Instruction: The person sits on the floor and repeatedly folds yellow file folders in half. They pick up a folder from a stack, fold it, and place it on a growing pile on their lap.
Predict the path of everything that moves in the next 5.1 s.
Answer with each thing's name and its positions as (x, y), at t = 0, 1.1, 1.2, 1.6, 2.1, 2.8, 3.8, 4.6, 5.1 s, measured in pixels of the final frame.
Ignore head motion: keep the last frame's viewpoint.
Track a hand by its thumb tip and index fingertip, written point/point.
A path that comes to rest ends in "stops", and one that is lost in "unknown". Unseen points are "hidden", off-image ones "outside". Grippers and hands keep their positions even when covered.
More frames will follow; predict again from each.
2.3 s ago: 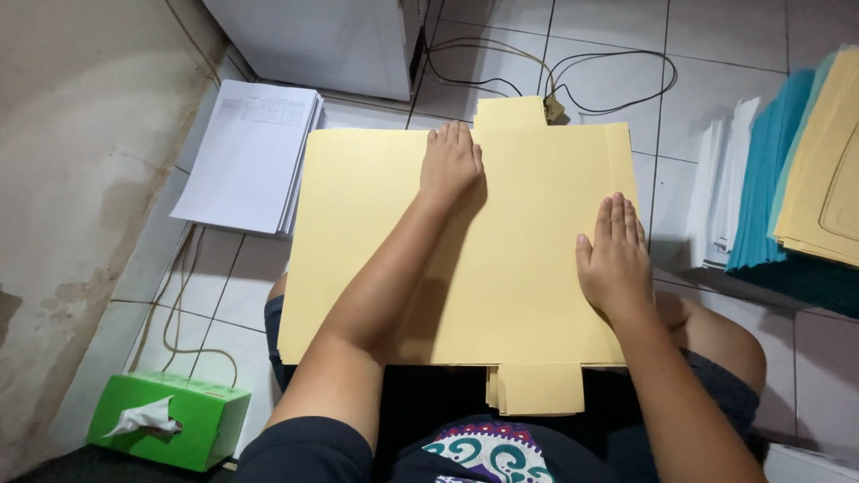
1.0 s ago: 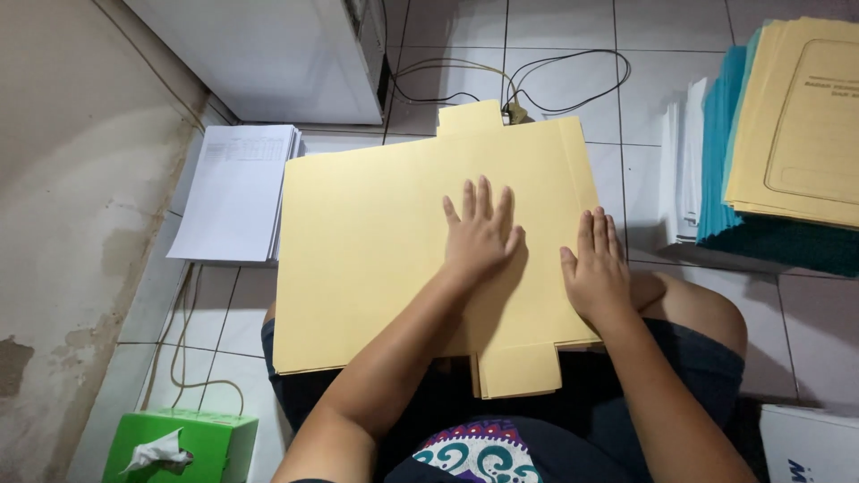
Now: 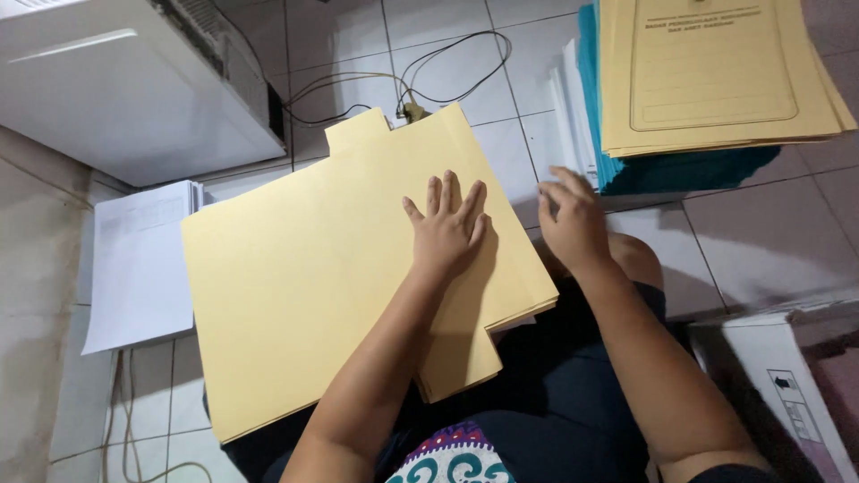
yellow printed file folder: (709, 64) (702, 59) (613, 89) (435, 215) (422, 230) (408, 242) (390, 240) (325, 267) (354, 262)
left hand: (485, 217)/(482, 184) (476, 212)/(476, 188) (458, 199)/(472, 189) (416, 262)/(412, 240) (315, 267)/(291, 235) (355, 313)/(330, 252) (356, 306)/(332, 251) outside (349, 200)/(339, 180)
right hand: (542, 199)/(538, 187) (632, 113)/(627, 118) (562, 172)/(560, 176) (498, 279)/(503, 247) (501, 252)/(507, 208) (500, 252)/(501, 212) (461, 220)/(457, 222) (341, 342)/(342, 287) (346, 314)/(351, 274)

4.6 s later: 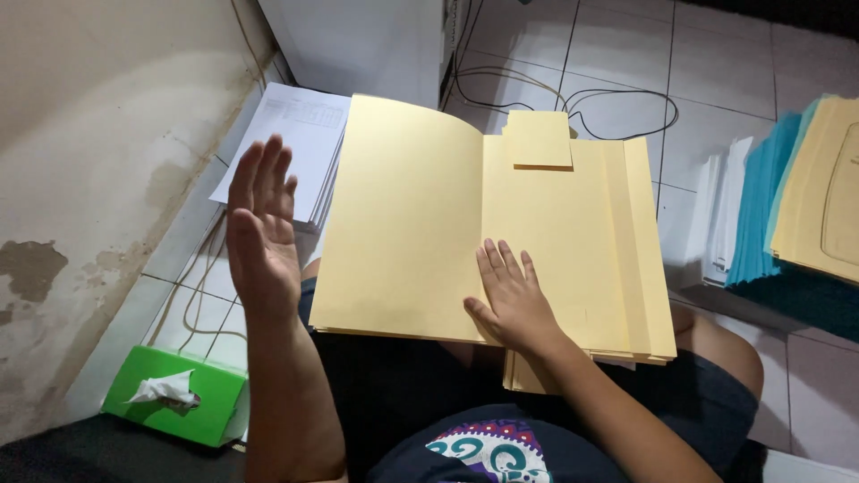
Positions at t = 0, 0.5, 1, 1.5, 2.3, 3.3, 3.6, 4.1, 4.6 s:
yellow printed file folder: (486, 231) (500, 241) (494, 246) (485, 244) (496, 245) (493, 246) (498, 251) (492, 245) (489, 244)
left hand: (247, 216)/(279, 149) (515, 184)/(513, 164) (514, 194)/(513, 170) (514, 199)/(512, 171) (512, 198)/(513, 172) (509, 201)/(515, 171) (506, 199)/(508, 168) (501, 190)/(499, 161) (528, 260)/(518, 225)
right hand: (462, 302)/(478, 255) (480, 280)/(491, 249) (590, 256)/(620, 234) (582, 167)/(612, 147) (549, 382)/(546, 284) (524, 160)/(540, 138) (510, 142)/(529, 145) (596, 180)/(603, 159) (606, 253)/(627, 226)

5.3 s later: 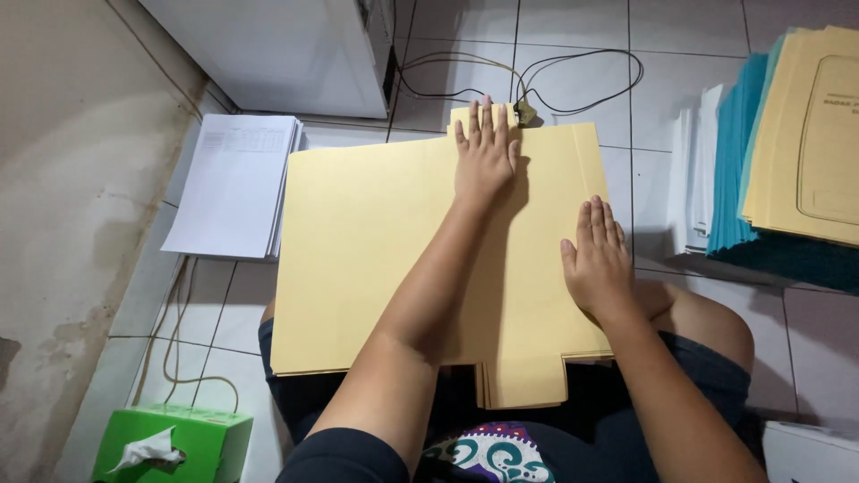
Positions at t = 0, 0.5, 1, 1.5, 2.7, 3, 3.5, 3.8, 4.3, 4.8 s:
yellow printed file folder: (450, 251) (446, 250) (448, 254) (446, 249) (334, 256) stops
yellow printed file folder: (809, 131) (809, 131) (809, 131) (809, 131) outside outside outside (750, 196) (520, 229) (514, 235)
left hand: (514, 142)/(498, 109) (476, 264)/(465, 228) (565, 302)/(562, 255) (506, 235)/(491, 198) (736, 227)/(757, 212) (765, 213)/(764, 209) (815, 206)/(817, 195) (565, 292)/(569, 288) (424, 267)/(425, 238) (441, 293)/(427, 236)
right hand: (565, 242)/(585, 208) (563, 243)/(584, 209) (586, 243)/(585, 211) (576, 240)/(593, 204) outside outside outside (775, 305)/(791, 264) (587, 280)/(603, 230) (580, 282)/(589, 237)

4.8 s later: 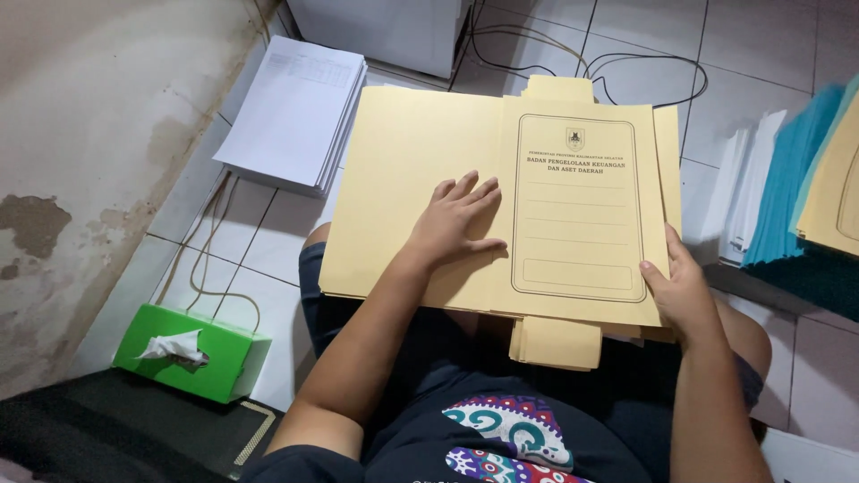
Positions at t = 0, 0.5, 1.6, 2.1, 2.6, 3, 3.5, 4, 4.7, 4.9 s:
yellow printed file folder: (580, 208) (581, 209) (578, 208) (583, 192) (505, 202) (522, 216) (521, 210) (502, 210) stops
left hand: (504, 247)/(500, 190) (506, 249)/(504, 192) (501, 252)/(500, 196) (486, 228)/(500, 198) (279, 166)/(300, 120) (524, 159)/(523, 130) (524, 166)/(518, 136) (530, 172)/(522, 138) (538, 164)/(515, 129) (536, 163)/(514, 128)
right hand: (643, 261)/(658, 221) (644, 262)/(666, 226) (653, 256)/(664, 226) (529, 217)/(527, 190) (479, 267)/(488, 219) (483, 263)/(495, 223) (566, 221)/(601, 196) (609, 209)/(639, 182) (620, 228)/(639, 196) (621, 178)/(637, 148)

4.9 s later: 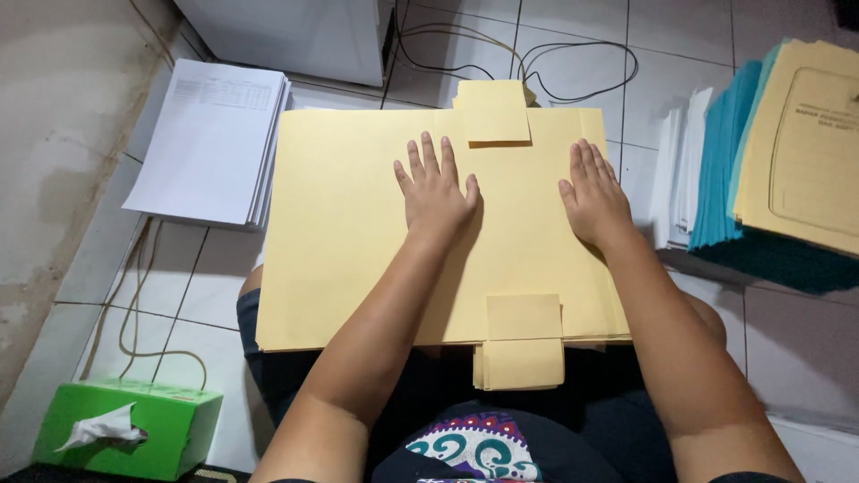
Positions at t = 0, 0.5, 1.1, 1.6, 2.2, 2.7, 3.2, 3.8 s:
left hand: (473, 180)/(446, 144) (476, 180)/(447, 143) (481, 187)/(451, 149) (473, 185)/(451, 148) (471, 180)/(450, 145) (470, 183)/(443, 146) (480, 227)/(464, 190) (470, 152)/(449, 121)
right hand: (561, 183)/(574, 150) (534, 188)/(546, 146) (503, 382)/(498, 284) (479, 193)/(508, 160) (465, 126)/(490, 109) (546, 173)/(580, 149) (558, 207)/(592, 180) (558, 204)/(593, 176)

